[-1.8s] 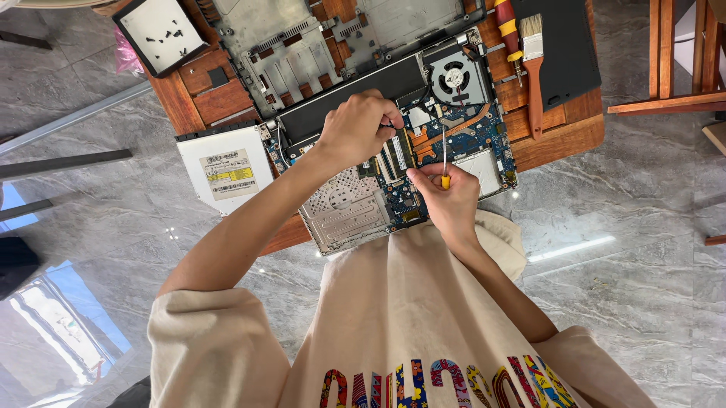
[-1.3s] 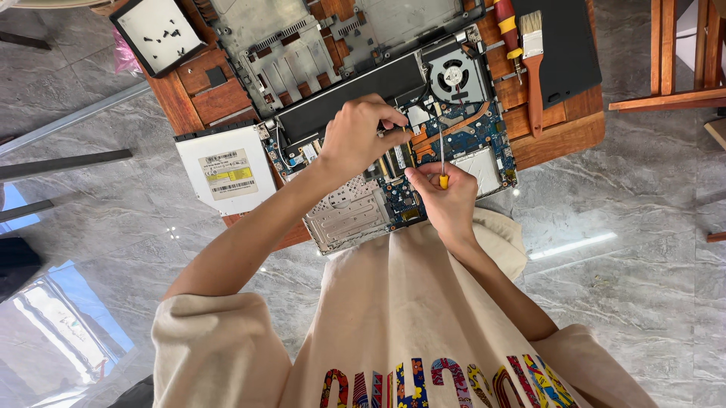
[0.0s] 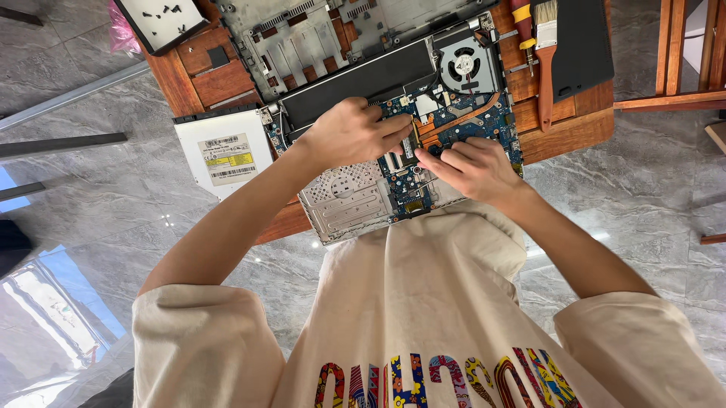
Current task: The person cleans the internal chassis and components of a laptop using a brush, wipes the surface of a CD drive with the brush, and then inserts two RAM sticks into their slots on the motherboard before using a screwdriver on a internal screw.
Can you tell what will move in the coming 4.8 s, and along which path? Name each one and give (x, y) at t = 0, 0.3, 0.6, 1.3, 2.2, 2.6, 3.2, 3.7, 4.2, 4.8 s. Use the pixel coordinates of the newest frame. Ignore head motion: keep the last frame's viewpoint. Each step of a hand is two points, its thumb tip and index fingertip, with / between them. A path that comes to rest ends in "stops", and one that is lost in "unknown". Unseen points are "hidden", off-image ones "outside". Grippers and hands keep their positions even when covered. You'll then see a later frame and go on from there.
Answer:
small yellow-handled screwdriver: hidden (432, 191) (429, 194) (430, 188) (434, 190) (434, 187) (436, 182) stops
green RAM stick with white label: hidden hidden hidden hidden hidden hidden (362, 170) (367, 164) (371, 156) (371, 157)
left hand: (404, 147)/(400, 130) (407, 162)/(408, 137) (407, 168)/(411, 142) (408, 162)/(412, 139) (404, 158)/(408, 144) (400, 144)/(400, 124) (392, 142)/(395, 119) (392, 128)/(398, 116) (388, 107)/(400, 114) (390, 115)/(399, 116)
right hand: (425, 158)/(415, 152) (426, 163)/(419, 159) (438, 167)/(418, 163) (418, 158)/(411, 149) (426, 158)/(410, 155) (424, 159)/(412, 157) stops

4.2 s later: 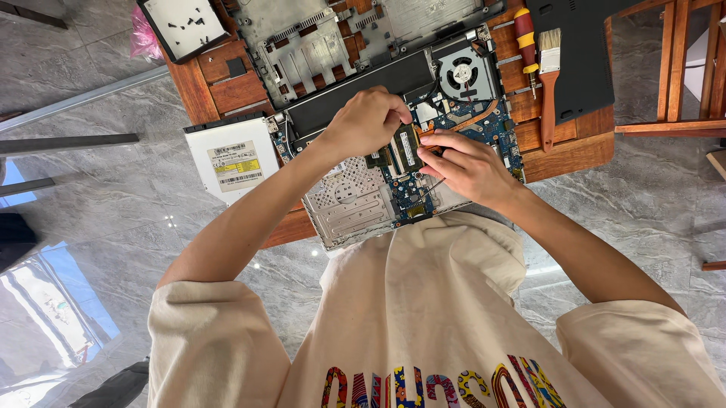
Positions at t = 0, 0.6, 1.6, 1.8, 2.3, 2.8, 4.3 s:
small yellow-handled screwdriver: (438, 185) (439, 183) (440, 186) (438, 182) (437, 189) (434, 195) (425, 203)
left hand: (394, 114)/(406, 122) (396, 122)/(405, 123) (399, 130)/(401, 125) (396, 135)/(401, 126) (396, 140)/(401, 127) (406, 183)/(405, 173) (400, 177)/(404, 175)
right hand: (422, 165)/(414, 150) (423, 166)/(417, 153) (423, 166)/(420, 158) (422, 165)/(421, 156) (422, 169)/(410, 160) (423, 167)/(411, 165) (432, 173)/(416, 163)

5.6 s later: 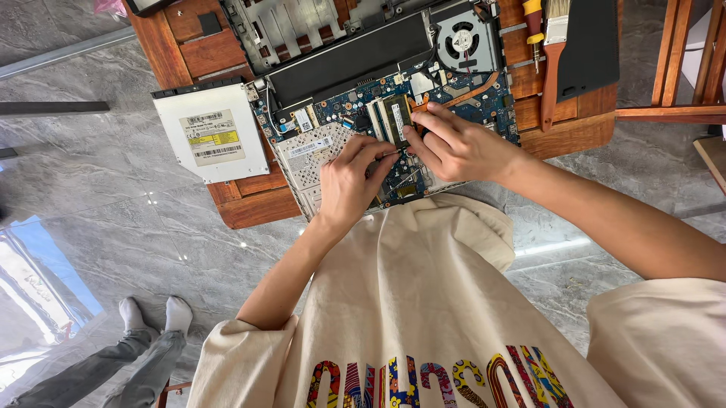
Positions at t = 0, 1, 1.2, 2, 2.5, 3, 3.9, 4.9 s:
small yellow-handled screwdriver: hidden (417, 118) (421, 118) (409, 98) (411, 99) (412, 97) (433, 28) (515, 77)
green RAM stick with white label: (398, 119) (400, 124) (400, 123) (401, 123) (402, 121) (399, 118) (391, 76) (408, 135)
green RAM stick with white label: (374, 201) (378, 201) (378, 199) hidden hidden hidden (364, 171) (357, 183)
left hand: (392, 155)/(393, 152) (395, 153)/(391, 134) (396, 153)/(390, 127) (394, 153)/(387, 118) (392, 139)/(384, 112) (388, 138)/(385, 112) (379, 107)/(361, 82) (384, 126)/(392, 115)
right hand: (410, 146)/(403, 131) (411, 151)/(399, 95) (410, 153)/(403, 100) (415, 155)/(405, 99) (408, 154)/(404, 99) (403, 155)/(407, 100) (392, 71)/(405, 63) (421, 128)/(435, 105)

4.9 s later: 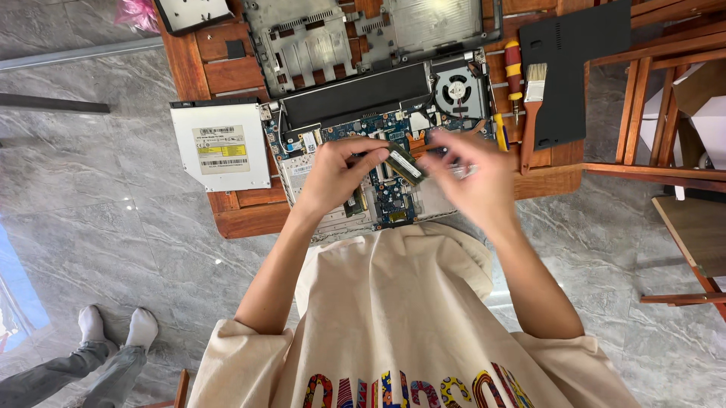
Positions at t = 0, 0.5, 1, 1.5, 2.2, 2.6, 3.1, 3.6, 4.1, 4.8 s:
green RAM stick with white label: (405, 164) (407, 152) (400, 150) (396, 150) (393, 149) (394, 147) (394, 147) (394, 147) hidden hidden
green RAM stick with white label: (354, 203) (358, 200) (360, 201) (362, 199) (361, 198) (359, 194) (389, 163) (410, 159) (397, 155) (390, 154)
left hand: (384, 155)/(391, 146) (382, 161)/(372, 130) (387, 164)/(376, 132) (386, 164)/(377, 132) (384, 162)/(376, 131) (350, 141)/(358, 126) (378, 167)/(375, 151) (390, 181)/(384, 177) (369, 162)/(365, 153) (371, 165)/(368, 155)
right hand: (416, 160)/(429, 141) (408, 157)/(418, 148) (401, 155)/(409, 149) (398, 154)/(407, 147) (398, 156)/(405, 150) (397, 162)/(414, 142) (401, 173)/(402, 164) (411, 163)/(420, 140) (404, 155)/(406, 134) (394, 155)/(398, 131)

